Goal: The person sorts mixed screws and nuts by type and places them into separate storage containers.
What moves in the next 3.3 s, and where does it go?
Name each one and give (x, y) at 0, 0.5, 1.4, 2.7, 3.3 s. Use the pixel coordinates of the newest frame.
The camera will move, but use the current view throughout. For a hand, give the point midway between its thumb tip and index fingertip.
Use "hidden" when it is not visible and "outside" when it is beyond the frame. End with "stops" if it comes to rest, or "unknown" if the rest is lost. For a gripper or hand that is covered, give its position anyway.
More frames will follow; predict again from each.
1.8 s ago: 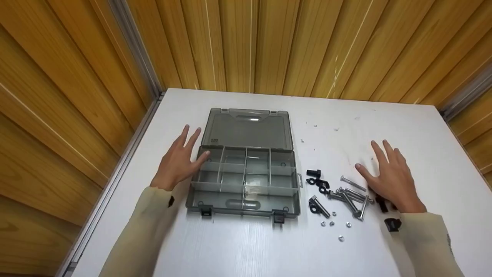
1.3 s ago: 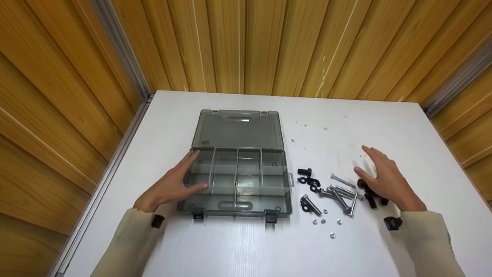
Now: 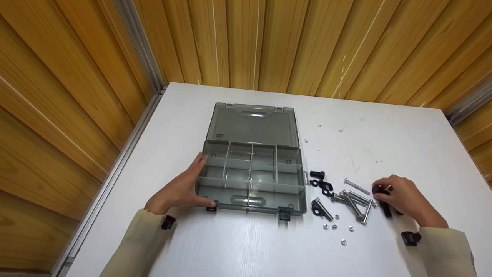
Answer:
black hex bolt: (380, 189) (382, 177) (331, 170) (277, 197) (276, 200)
right hand: (378, 196) (379, 182) (339, 176) (279, 206) (282, 205)

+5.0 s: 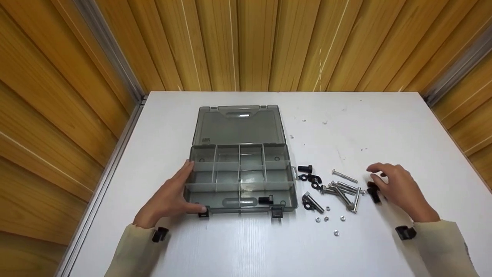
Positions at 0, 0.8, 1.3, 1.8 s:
right hand: (374, 176) (390, 185) stops

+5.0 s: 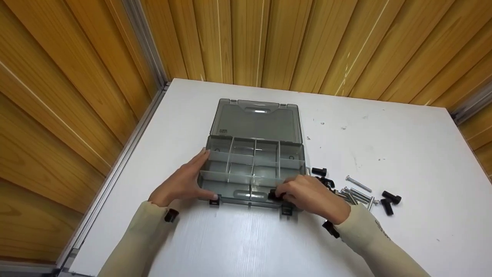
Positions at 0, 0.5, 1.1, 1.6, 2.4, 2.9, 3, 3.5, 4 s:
black hex bolt: (392, 197) (392, 197) (392, 197) (391, 197) (389, 196) (390, 195) (390, 195) (396, 183) (356, 168)
right hand: (286, 199) (284, 199) (294, 194) (344, 180) (394, 197) (392, 199) (392, 200) (394, 188) (357, 173)

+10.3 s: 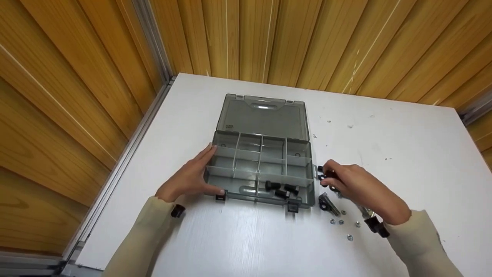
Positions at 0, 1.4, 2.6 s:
black hex bolt: (330, 175) (270, 194) (272, 195)
right hand: (327, 183) (271, 199) (285, 188)

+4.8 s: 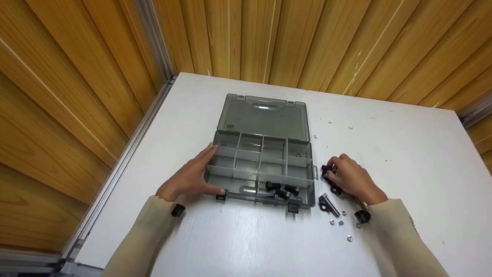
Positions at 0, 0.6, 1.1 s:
black hex bolt: (328, 168) (332, 157) (312, 169)
right hand: (333, 173) (330, 161) (312, 173)

